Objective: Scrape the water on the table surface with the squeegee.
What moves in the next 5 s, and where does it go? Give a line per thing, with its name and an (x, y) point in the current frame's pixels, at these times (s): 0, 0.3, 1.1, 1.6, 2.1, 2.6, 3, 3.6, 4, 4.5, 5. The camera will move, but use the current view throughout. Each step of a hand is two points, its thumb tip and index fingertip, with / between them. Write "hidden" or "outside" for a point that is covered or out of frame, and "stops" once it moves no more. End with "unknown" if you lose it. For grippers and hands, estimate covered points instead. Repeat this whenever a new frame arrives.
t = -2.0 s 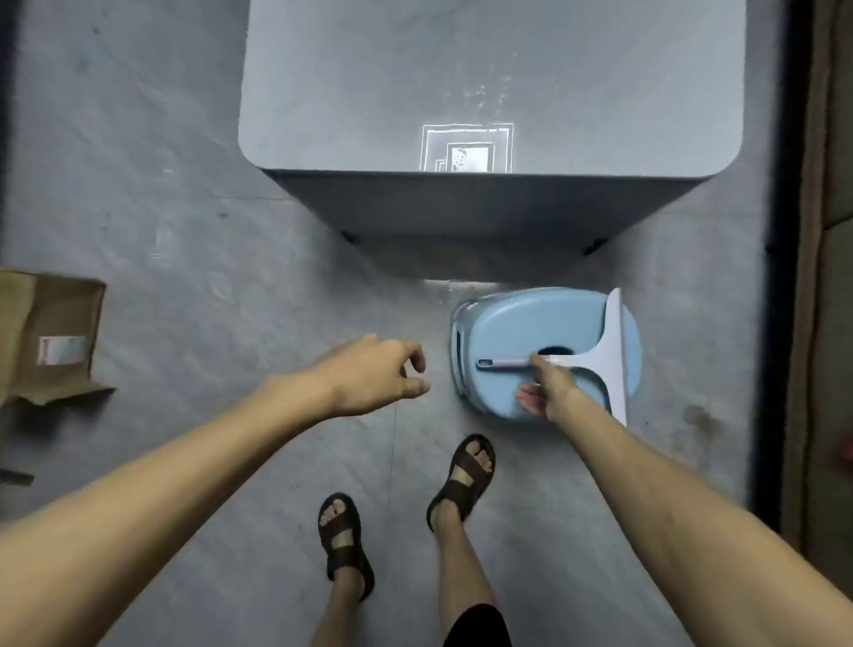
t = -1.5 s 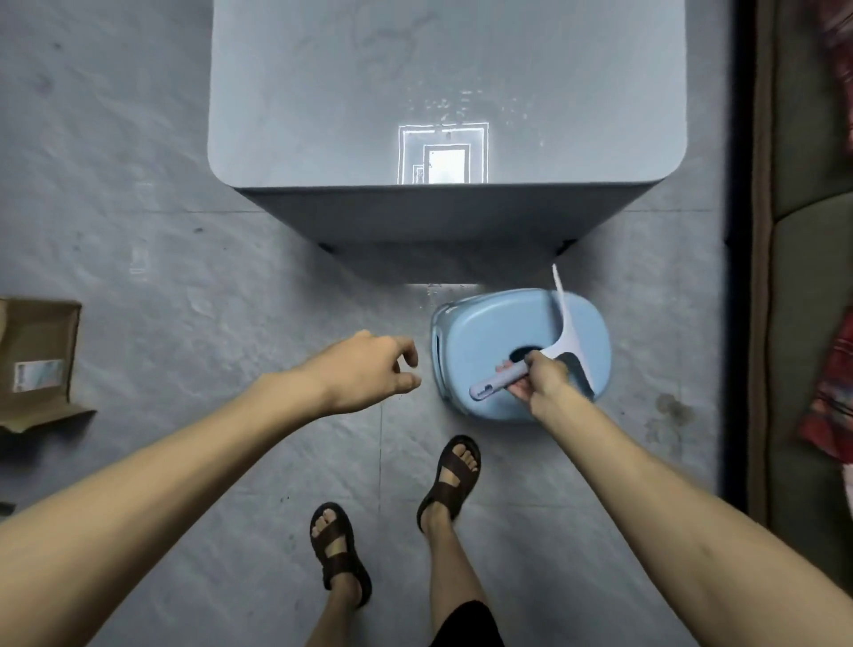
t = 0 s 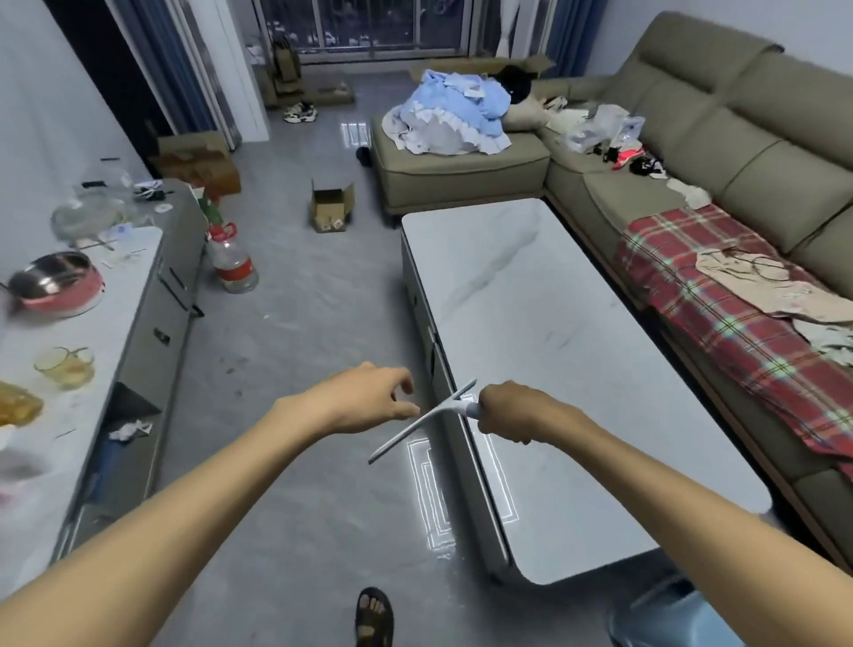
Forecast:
white plastic squeegee: (446, 406) (390, 280) (452, 180) (502, 166) (537, 187) (529, 197) (537, 199) (521, 206) (542, 193) (510, 208) (471, 188)
left hand: (421, 407)/(414, 392) (364, 273)/(363, 271) (418, 151)/(421, 157) (463, 151)/(464, 156) (479, 199)/(485, 195) (481, 209)/(487, 208) (480, 206)/(486, 208) (479, 204)/(485, 207) (478, 205)/(483, 206) (469, 203)/(474, 203) (462, 185)/(464, 186)
right hand: (476, 411)/(494, 425) (404, 279)/(419, 287) (460, 174)/(459, 177) (504, 162)/(501, 169) (529, 186)/(532, 188) (526, 199)/(530, 196) (533, 196)/(536, 198) (515, 205)/(518, 208) (537, 191)/(536, 192) (507, 214)/(512, 207) (478, 194)/(481, 192)

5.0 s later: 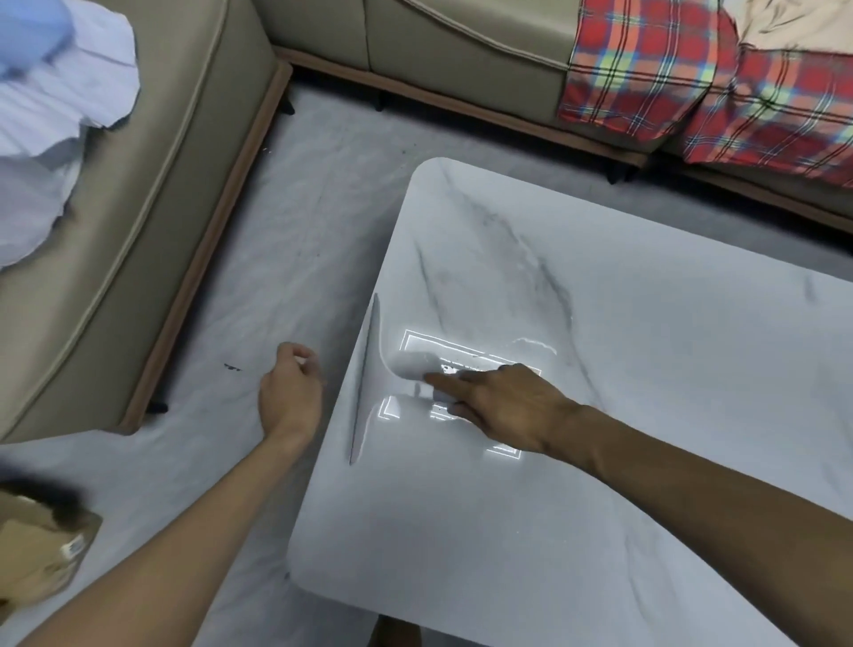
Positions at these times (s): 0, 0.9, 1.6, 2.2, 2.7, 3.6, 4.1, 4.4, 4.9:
white plastic squeegee: (384, 383) (454, 409) (523, 452) (368, 556) (487, 565) (462, 516) (413, 471) (533, 508) (374, 642)
left hand: (305, 359)/(310, 355) (352, 399)/(343, 375) (344, 445)/(343, 414) (276, 544)/(278, 531) (308, 579)/(303, 554) (315, 588)/(300, 545) (343, 578)/(339, 539) (362, 579)/(360, 541) (322, 576)/(316, 548)
right hand: (449, 400)/(423, 367) (511, 433)/(487, 400) (595, 478)/(567, 442) (427, 544)/(401, 525) (550, 586)/(515, 552) (532, 539)/(511, 507) (488, 493)/(471, 469) (605, 550)/(586, 514) (435, 631)/(409, 601)

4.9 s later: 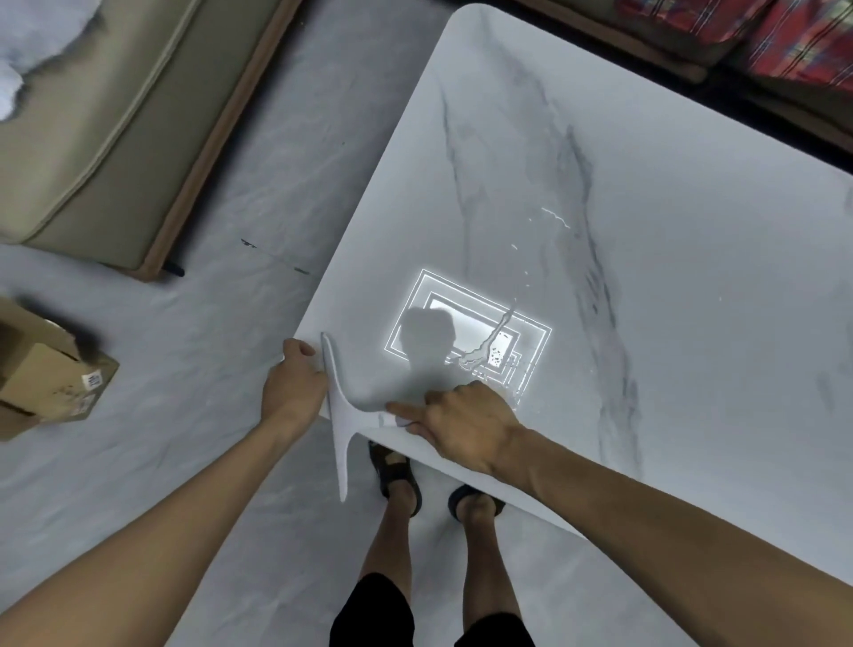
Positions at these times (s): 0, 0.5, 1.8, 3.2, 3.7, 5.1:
white plastic squeegee: (352, 419) (516, 406) (663, 374) (706, 118) (712, 159) (748, 262)
left hand: (311, 374)/(309, 354) (351, 386)/(346, 362) (457, 369)/(472, 371) (497, 243)/(482, 229) (486, 256)/(490, 241) (488, 309)/(488, 294)
right hand: (409, 418)/(388, 398) (596, 422)/(565, 403) (761, 407)/(727, 373) (753, 156)/(743, 151) (726, 222)/(726, 189) (825, 311)/(799, 274)

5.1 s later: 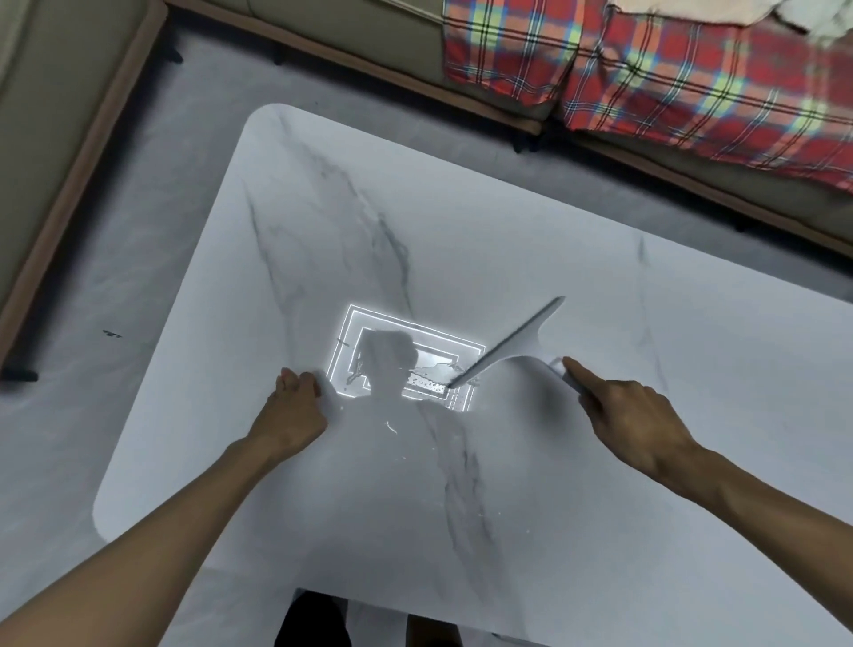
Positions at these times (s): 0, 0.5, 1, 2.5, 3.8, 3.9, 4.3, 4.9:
white plastic squeegee: (525, 345) (516, 180) (382, 237) (403, 570) (363, 631) (360, 630) (518, 604) outside
left hand: (306, 414)/(312, 393) (301, 431)/(305, 409) (296, 429)/(307, 407) (282, 549)/(292, 518) (316, 580)/(313, 556) (317, 582)/(317, 562) (379, 604)/(387, 582) (428, 616)/(423, 584)
right hand: (585, 390)/(566, 353) (520, 214)/(515, 212) (420, 295)/(411, 257) (473, 581)/(440, 553) (431, 627)/(399, 599) (434, 626)/(400, 599) (602, 628)/(571, 595) (571, 646)/(535, 624)

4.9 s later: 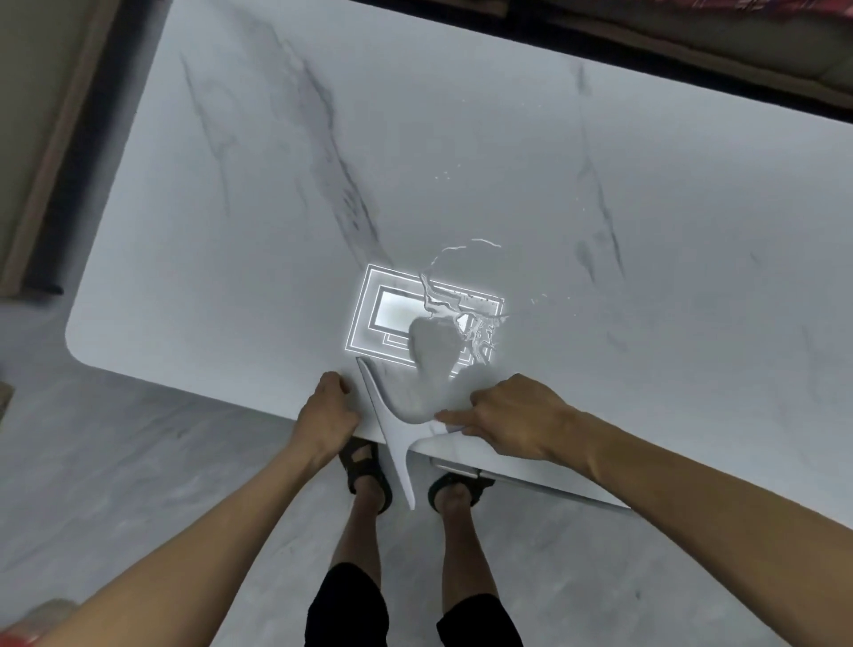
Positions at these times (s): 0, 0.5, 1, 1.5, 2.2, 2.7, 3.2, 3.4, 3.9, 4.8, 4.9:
white plastic squeegee: (401, 432) (544, 393) (544, 200) (469, 7) (528, 84) (526, 65) (528, 32) (486, 16) (506, 164) (545, 20) (514, 32)
left hand: (344, 412)/(345, 390) (404, 407)/(407, 395) (386, 311)/(385, 312) (379, 252)/(377, 247) (388, 238)/(385, 238) (385, 235)/(384, 240) (389, 241)/(388, 238) (385, 244)/(384, 240) (393, 266)/(388, 262) (435, 308)/(421, 293) (432, 313)/(421, 297)
right hand: (467, 419)/(437, 406) (615, 393)/(581, 375) (580, 228)/(569, 231) (486, 42)/(482, 41) (560, 98)/(554, 97) (539, 111)/(540, 101) (537, 67)/(531, 73) (487, 65)/(471, 64) (564, 196)/(543, 173) (548, 50)/(535, 56) (525, 64)/(508, 68)

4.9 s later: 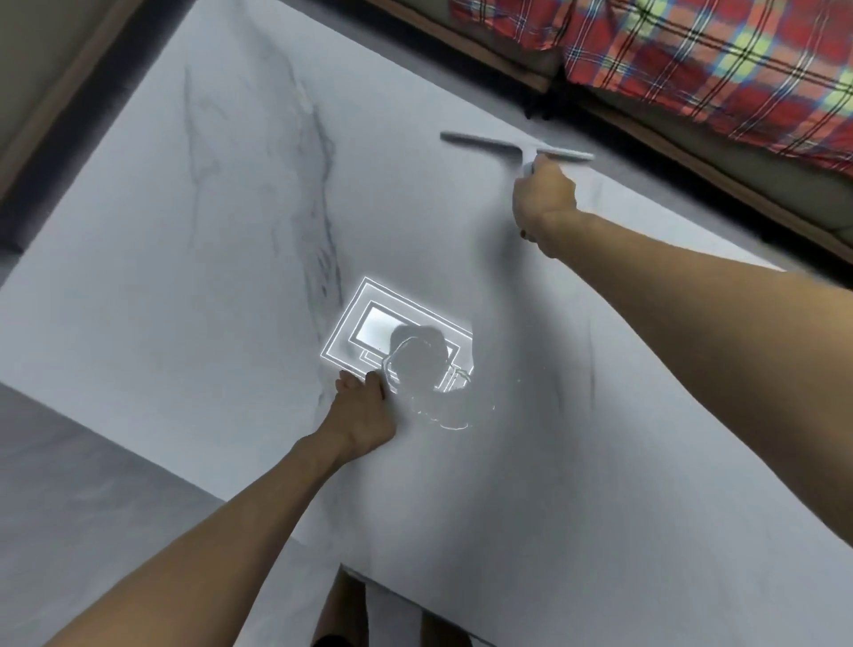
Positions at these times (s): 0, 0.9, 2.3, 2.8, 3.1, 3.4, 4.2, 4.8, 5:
white plastic squeegee: (528, 149) (538, 439) (510, 430) (200, 500) (268, 436) (455, 415) (515, 553) (381, 574) (467, 563)
left hand: (375, 414)/(371, 387) (348, 415)/(341, 428) (313, 431)/(317, 424) (161, 441)/(161, 429) (221, 448)/(224, 421) (327, 476)/(336, 460) (356, 546)/(362, 531) (333, 571)/(332, 558) (372, 577)/(378, 546)
right hand: (532, 184)/(515, 181) (611, 494)/(581, 447) (573, 483)/(549, 443) (270, 487)/(239, 473) (345, 445)/(322, 423) (521, 465)/(504, 430) (599, 605)/(571, 557) (446, 580)/(421, 551) (541, 597)/(514, 560)

